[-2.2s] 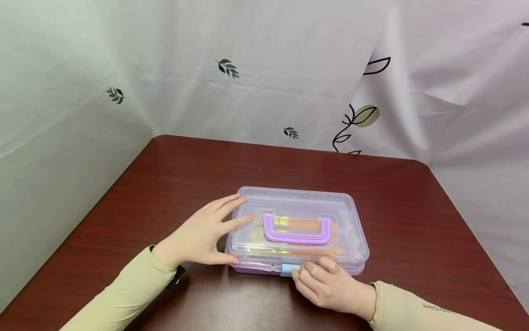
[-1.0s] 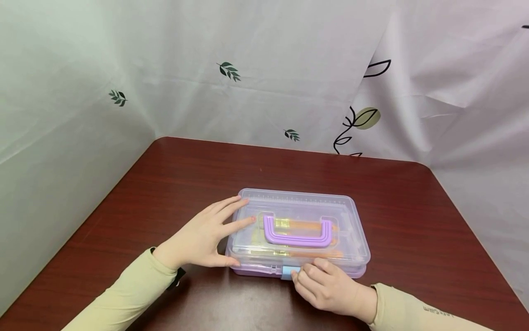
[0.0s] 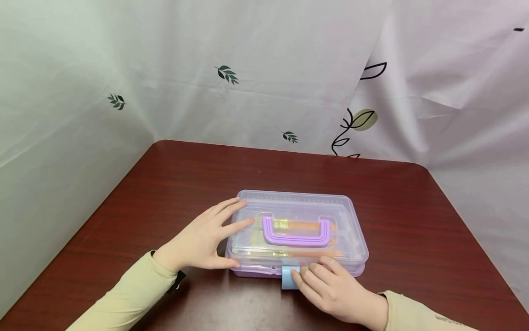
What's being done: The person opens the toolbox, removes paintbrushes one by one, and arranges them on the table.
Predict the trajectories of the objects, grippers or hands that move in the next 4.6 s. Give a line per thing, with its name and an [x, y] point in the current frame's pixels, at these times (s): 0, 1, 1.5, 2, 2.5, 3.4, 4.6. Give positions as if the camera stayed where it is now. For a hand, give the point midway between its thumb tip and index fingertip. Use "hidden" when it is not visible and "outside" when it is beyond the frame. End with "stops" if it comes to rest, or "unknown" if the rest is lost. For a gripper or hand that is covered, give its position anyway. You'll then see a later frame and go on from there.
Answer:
right hand: [296, 281] [297, 280] [289, 314] [286, 310] [289, 299] [313, 263] [338, 250]

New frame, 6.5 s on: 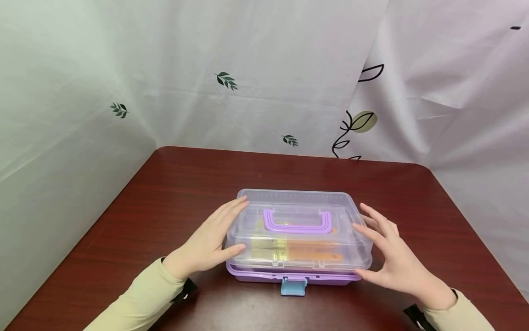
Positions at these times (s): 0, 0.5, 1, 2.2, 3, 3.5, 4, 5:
purple toolbox with clear lid: [297, 235] [298, 234] [298, 232] [297, 226] [297, 221] stops
left hand: [244, 226] [236, 243] [233, 234] [235, 194] [232, 178] [230, 181] [230, 181] [231, 172]
right hand: [352, 250] [357, 250] [359, 236] [358, 196] [356, 177] [355, 176] [362, 185] [353, 178]

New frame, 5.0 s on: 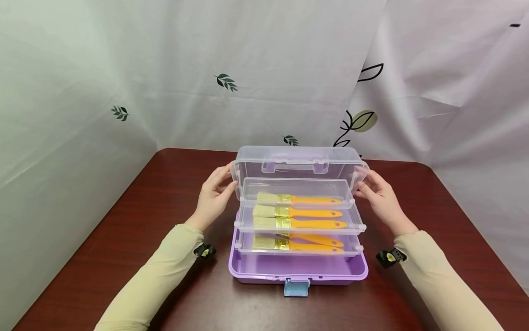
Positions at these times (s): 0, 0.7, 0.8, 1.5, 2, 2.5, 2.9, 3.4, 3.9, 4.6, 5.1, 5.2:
left hand: [231, 173] [233, 161] [233, 161] [235, 169] [235, 168] [236, 171] [237, 174] [238, 178] [237, 179] [238, 179] [233, 174] [234, 175]
right hand: [354, 176] [346, 164] [344, 166] [342, 173] [340, 173] [340, 178] [338, 182] [338, 187] [338, 188] [340, 189] [346, 185] [346, 184]

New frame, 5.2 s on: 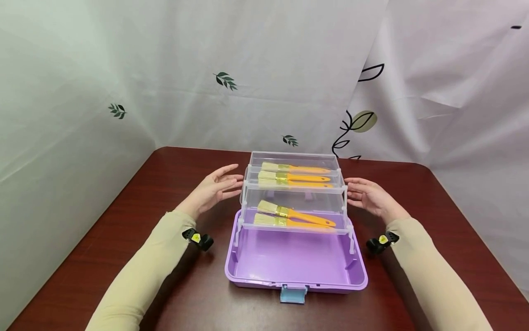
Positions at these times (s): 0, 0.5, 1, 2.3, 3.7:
left hand: [232, 173] [245, 192] [246, 201] stops
right hand: [347, 183] [350, 165] [326, 147] [301, 166] [302, 164]

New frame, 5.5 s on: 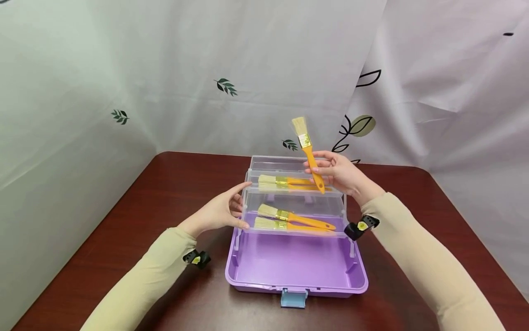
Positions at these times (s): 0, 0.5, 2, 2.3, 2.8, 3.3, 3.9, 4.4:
orange-handled paintbrush: [309, 154] [315, 171] [370, 194] [376, 200] [383, 205] [381, 209] [377, 211] [375, 212]
right hand: [308, 162] [313, 178] [370, 199] [378, 203] [382, 207] [382, 213] [378, 216] [378, 218]

